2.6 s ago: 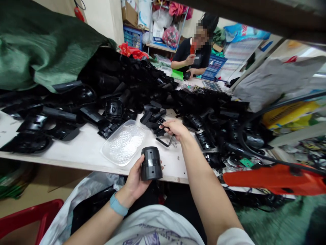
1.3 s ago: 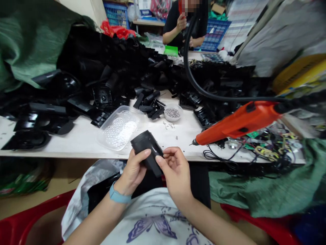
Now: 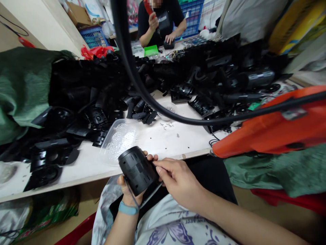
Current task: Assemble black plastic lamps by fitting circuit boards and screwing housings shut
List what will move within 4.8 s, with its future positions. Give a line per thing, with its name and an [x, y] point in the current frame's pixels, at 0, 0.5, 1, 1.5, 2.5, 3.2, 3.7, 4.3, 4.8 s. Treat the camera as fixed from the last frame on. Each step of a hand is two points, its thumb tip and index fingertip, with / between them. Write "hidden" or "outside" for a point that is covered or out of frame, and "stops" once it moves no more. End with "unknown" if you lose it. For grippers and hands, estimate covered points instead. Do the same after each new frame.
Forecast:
black cylindrical lamp housing: [138, 170] [154, 152] [154, 153] [160, 150] [154, 147] [155, 158] [154, 158] [155, 158] [156, 161]
black U-shaped bracket: [147, 200] [160, 160] [162, 163] [170, 164] [166, 158] [153, 174] [152, 174] [152, 175] [153, 177]
orange electric screwdriver: [273, 127] [273, 127] [273, 127] [241, 110] [206, 91] [208, 105] [204, 107] [200, 109] [198, 109]
left hand: [124, 174]/[143, 153] [152, 147]/[152, 146] [155, 148]/[154, 147] [158, 145]/[160, 144] [153, 141]/[157, 143] [145, 149]/[160, 141] [146, 150]/[158, 142] [145, 150]/[160, 142] [147, 152]/[161, 142]
right hand: [160, 166]/[150, 166] [163, 161]/[161, 151] [164, 161]/[162, 153] unknown

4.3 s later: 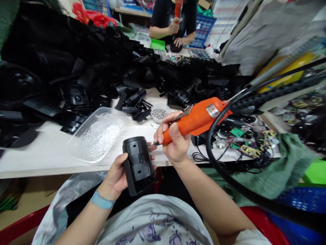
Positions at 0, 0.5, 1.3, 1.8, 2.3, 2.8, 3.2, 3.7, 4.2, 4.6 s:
black cylindrical lamp housing: [139, 162] [139, 165] [140, 166] [141, 163] [146, 157] stops
black U-shaped bracket: [131, 181] [131, 183] [133, 185] [136, 179] [158, 169] stops
orange electric screwdriver: [195, 121] [193, 121] [192, 120] [201, 120] [248, 131] [243, 131] [241, 134] [241, 135] [240, 130] [235, 120]
left hand: [130, 152]/[147, 144] [131, 154]/[148, 144] [133, 156]/[149, 147] [136, 153]/[148, 147] [151, 146]/[150, 148] [151, 146]/[151, 148] [150, 145]/[151, 148] stops
right hand: [175, 123]/[168, 121] [174, 123]/[170, 122] [173, 123]/[169, 121] [179, 122]/[174, 121] [217, 137]/[189, 131] [191, 141]/[176, 133] [185, 148]/[171, 136] [176, 154]/[166, 139] [167, 152]/[165, 137] [171, 136]/[165, 130]

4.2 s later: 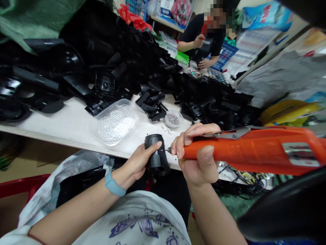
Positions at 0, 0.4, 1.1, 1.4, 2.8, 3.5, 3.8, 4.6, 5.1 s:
black cylindrical lamp housing: [156, 154] [157, 154] [155, 154] [155, 156] [160, 148] [157, 144] [154, 148] [135, 165] [142, 156]
black U-shaped bracket: [165, 165] [165, 165] [164, 166] [163, 168] [171, 161] [166, 161] [161, 162] [136, 185] [145, 174]
orange electric screwdriver: [250, 150] [245, 140] [234, 133] [231, 134] [195, 158] [189, 164] [180, 168] [218, 133] [191, 115]
left hand: [163, 141]/[162, 147] [164, 142]/[164, 147] [162, 147]/[162, 148] [162, 148]/[162, 150] [165, 138]/[162, 132] [157, 131]/[159, 135] [164, 143]/[157, 139] [139, 160]/[140, 158] [147, 150]/[149, 151]
right hand: [206, 147]/[197, 137] [209, 136]/[195, 132] [196, 133]/[187, 131] [192, 136]/[186, 134] [174, 164]/[179, 157] [170, 164]/[170, 157] [164, 168]/[163, 163] [203, 125]/[198, 129] [180, 111]/[179, 114]

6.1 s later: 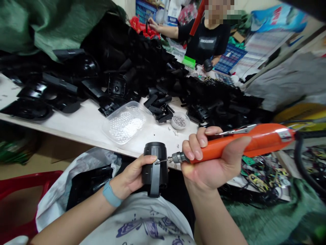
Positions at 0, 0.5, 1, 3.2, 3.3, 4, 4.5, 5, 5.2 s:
black U-shaped bracket: [155, 185] [157, 183] [162, 183] hidden hidden hidden hidden hidden hidden
orange electric screwdriver: [239, 145] [248, 146] [239, 143] hidden [288, 172] stops
black housing half shell: [117, 86] [117, 86] [117, 86] [131, 75] [134, 88] [97, 155] [104, 155] [122, 149] [123, 150]
clear round lens: hidden hidden hidden hidden hidden [120, 146] [122, 128] [134, 121] [132, 124]
left hand: [157, 157]/[164, 160] [158, 156]/[160, 158] [164, 154]/[160, 152] [133, 72]/[134, 68] [140, 105]/[146, 106] [75, 140]/[101, 141] [82, 139]/[103, 140] [108, 134]/[124, 136] [109, 134]/[126, 137]
right hand: [253, 134]/[212, 137] [252, 138]/[210, 140] [200, 148]/[183, 143] unknown

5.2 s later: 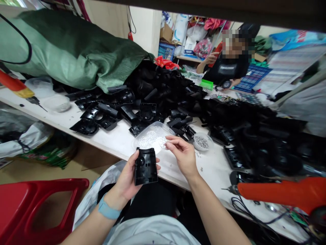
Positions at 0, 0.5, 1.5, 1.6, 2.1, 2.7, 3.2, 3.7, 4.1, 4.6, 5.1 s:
black housing half shell: [146, 166] [161, 180] [176, 188] [180, 194] [183, 214] [189, 228] [188, 221] [189, 206] [174, 185] stops
clear round lens: [160, 144] [167, 157] [185, 168] [188, 173] [194, 191] [197, 202] [199, 200] [194, 184] [181, 168] stops
left hand: [140, 151]/[153, 155] [158, 160]/[171, 167] [178, 161]/[187, 178] [182, 165]/[191, 184] [187, 182]/[197, 200] [191, 191]/[199, 208] [198, 195]/[199, 207] [195, 185]/[195, 187] [182, 174]/[180, 175] [178, 172]/[181, 175] [178, 171]/[181, 174]
right hand: [167, 142]/[166, 141] [174, 158]/[170, 152] [196, 172]/[191, 167] [197, 177]/[192, 175] [204, 197]/[198, 197] [207, 209]/[200, 209] [209, 207]/[202, 208] [271, 225]/[259, 213] outside [273, 211]/[286, 225] [298, 214]/[291, 213]

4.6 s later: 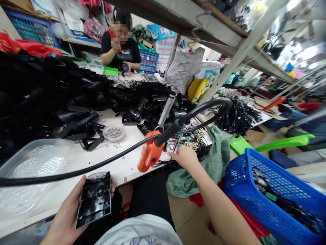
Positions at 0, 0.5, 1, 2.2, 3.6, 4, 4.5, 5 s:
black housing half shell: [95, 199] [95, 199] [95, 198] [131, 201] [156, 124] [153, 126] [147, 135] [129, 146]
clear round lens: [98, 176] [99, 175] [99, 175] [139, 178] [157, 114] [155, 115] [153, 125] [134, 135]
green circuit board with cable: [180, 134] [180, 135] [179, 133] [188, 129] [183, 135] [184, 135] [182, 140] [184, 140]
left hand: [94, 182]/[107, 179] [93, 181]/[106, 177] [93, 180]/[107, 176] [136, 173]/[145, 173] [152, 113]/[165, 114] [150, 113]/[163, 115] [150, 121]/[156, 126] [132, 131]/[134, 135]
right hand: [171, 150]/[178, 153] [180, 142]/[179, 144] [181, 135]/[181, 137] [189, 86]/[197, 88] [176, 144]/[180, 149] [173, 157]/[173, 159] [170, 154]/[169, 152] [189, 140]/[185, 136]

